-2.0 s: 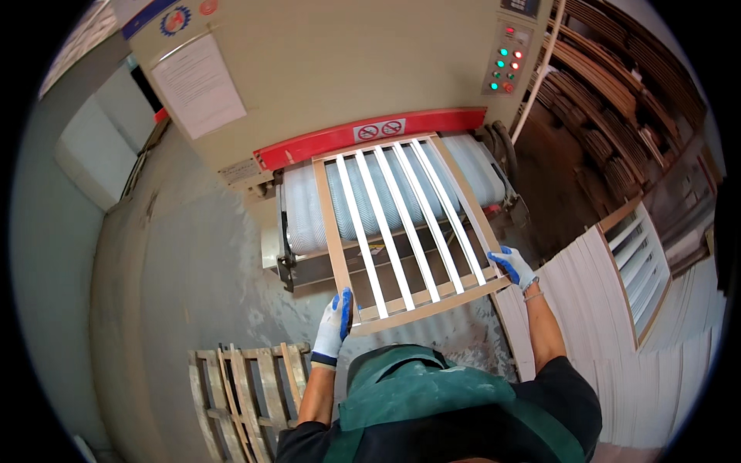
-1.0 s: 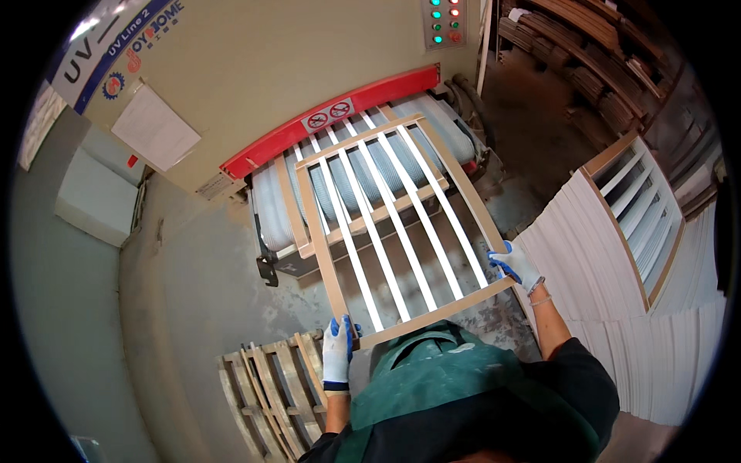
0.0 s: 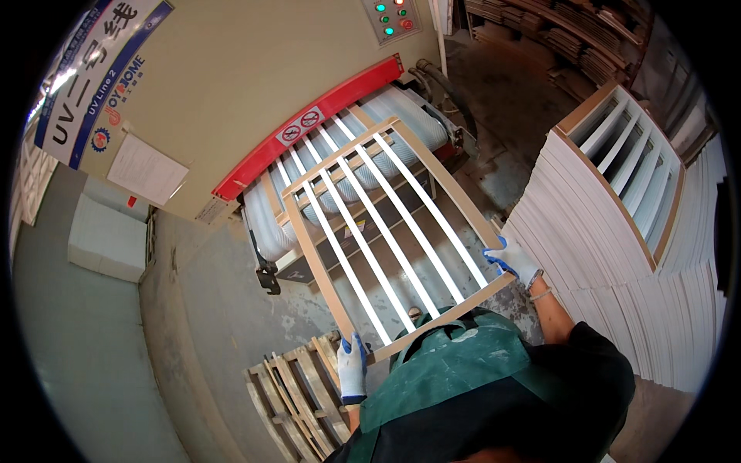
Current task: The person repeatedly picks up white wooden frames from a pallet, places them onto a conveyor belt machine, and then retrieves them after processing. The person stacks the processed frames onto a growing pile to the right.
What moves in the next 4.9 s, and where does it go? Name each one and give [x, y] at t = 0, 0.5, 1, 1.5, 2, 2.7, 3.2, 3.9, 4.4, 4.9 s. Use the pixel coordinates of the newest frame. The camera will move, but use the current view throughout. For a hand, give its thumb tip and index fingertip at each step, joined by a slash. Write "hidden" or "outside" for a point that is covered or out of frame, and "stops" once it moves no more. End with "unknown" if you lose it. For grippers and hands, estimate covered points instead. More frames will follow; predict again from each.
white slatted wooden frame: [389, 229] [385, 232] [377, 225] [372, 212] [364, 196] [325, 159] stops
white slatted wooden frame: [625, 168] [625, 168] [625, 168] [625, 168] [625, 168] [639, 172] [608, 213] [463, 220] [355, 263] [345, 253]
left hand: [354, 335]/[361, 340] [353, 338]/[358, 343] [346, 331]/[346, 332] [333, 306]/[341, 308] [330, 281]/[334, 291] [394, 217]/[387, 200] [507, 180]/[491, 159] [385, 307]/[375, 306] [338, 353]/[330, 355] [334, 338]/[324, 340]
right hand: [486, 252]/[490, 244] [482, 255]/[487, 247] [473, 238]/[476, 237] [450, 218]/[462, 224] [515, 215]/[534, 201] [599, 233]/[616, 222] [596, 304]/[628, 298] [542, 273]/[549, 251] [464, 262]/[465, 239] [458, 249]/[458, 230]

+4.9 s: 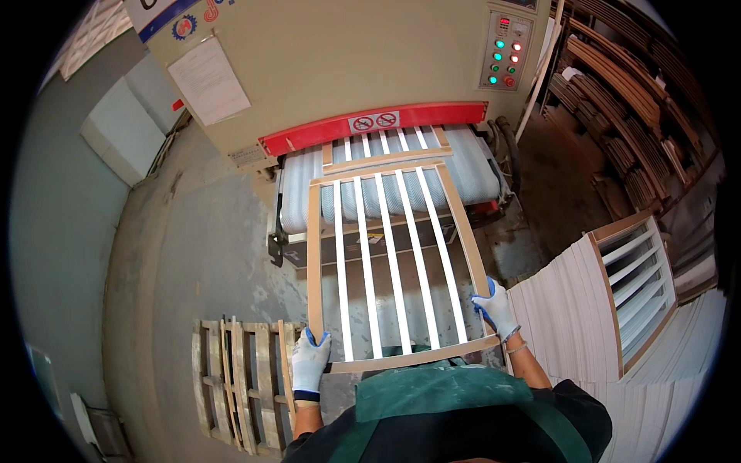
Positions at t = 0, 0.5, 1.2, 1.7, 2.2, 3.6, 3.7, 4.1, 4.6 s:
white slatted wooden frame: [394, 260] [382, 239] [409, 215] [432, 142] stops
white slatted wooden frame: [637, 287] [637, 287] [637, 287] [637, 287] [629, 291] [511, 250] [491, 249] [441, 265] [424, 242]
left hand: [328, 335]/[312, 333] [325, 310]/[312, 311] [326, 269]/[316, 272] [402, 224]/[392, 217] [506, 218]/[502, 195] [400, 311]/[391, 317] [389, 334]/[381, 337] [373, 365]/[365, 368] [358, 334]/[347, 340]
right hand: [474, 297]/[480, 280] [468, 275]/[472, 261] [485, 281]/[499, 266] [586, 330]/[604, 324] [586, 321]/[598, 317] [551, 351]/[560, 341] [549, 341]/[557, 330] [513, 323]/[522, 308] [494, 298]/[502, 287]

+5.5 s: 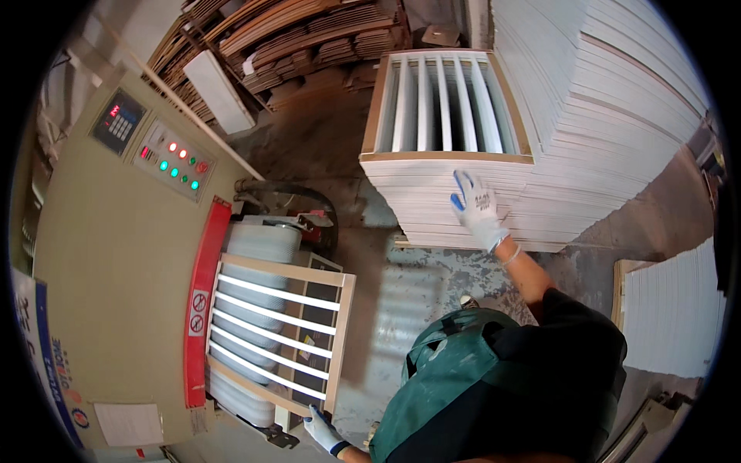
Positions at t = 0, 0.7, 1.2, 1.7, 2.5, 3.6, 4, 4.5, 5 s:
white slatted wooden frame: [276, 333] [236, 327] [236, 327] [236, 327] [236, 327] [236, 327] hidden hidden hidden
white slatted wooden frame: [442, 104] [443, 132] [436, 164] [350, 250] [292, 384] [259, 374] [247, 362] [251, 347] [212, 341]
left hand: [310, 406]/[314, 409] [311, 293]/[291, 288] [374, 247]/[369, 252] [353, 365]/[348, 369] [360, 455]/[359, 459] [319, 432]/[324, 435] [303, 424]/[312, 429] [282, 416]/[289, 419] [292, 353]/[279, 347]
right hand: [452, 201]/[457, 173] [463, 223]/[468, 204] [531, 220]/[544, 203] [474, 236]/[474, 229] [386, 312]/[383, 299] [340, 304]/[338, 296] [322, 304]/[322, 290] [379, 235]/[375, 208] [443, 197]/[447, 167]

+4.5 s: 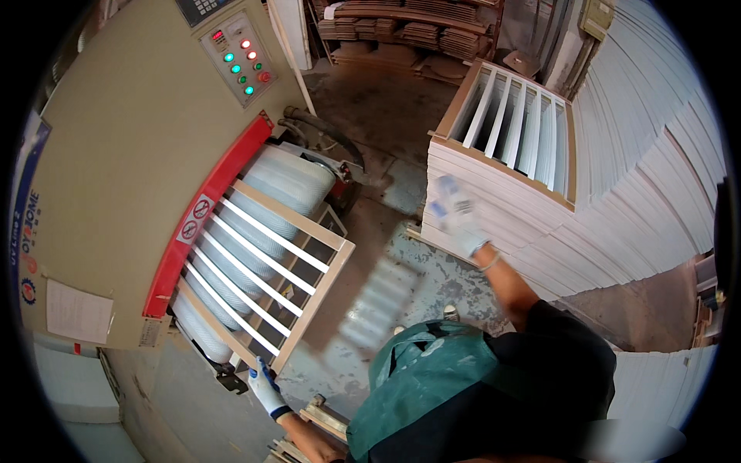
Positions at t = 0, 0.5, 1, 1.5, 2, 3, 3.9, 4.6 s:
white slatted wooden frame: [257, 275] [247, 257] [247, 257] [247, 257] [247, 257] [247, 257] hidden hidden
white slatted wooden frame: [513, 127] [511, 132] [498, 178] [440, 198] [338, 278] [290, 293] [269, 273] [260, 245]
left hand: [257, 359]/[263, 364] [313, 295]/[296, 285] [415, 212]/[392, 209] [385, 300]/[377, 312] [367, 396]/[368, 402] [316, 392]/[318, 401] [279, 365]/[283, 366] [282, 327]/[267, 326]
right hand: [434, 209]/[440, 184] [499, 201]/[512, 178] [548, 259]/[562, 249] [527, 254]/[529, 244] [447, 255]/[442, 244] [385, 259]/[384, 253] [396, 236]/[398, 206] unknown

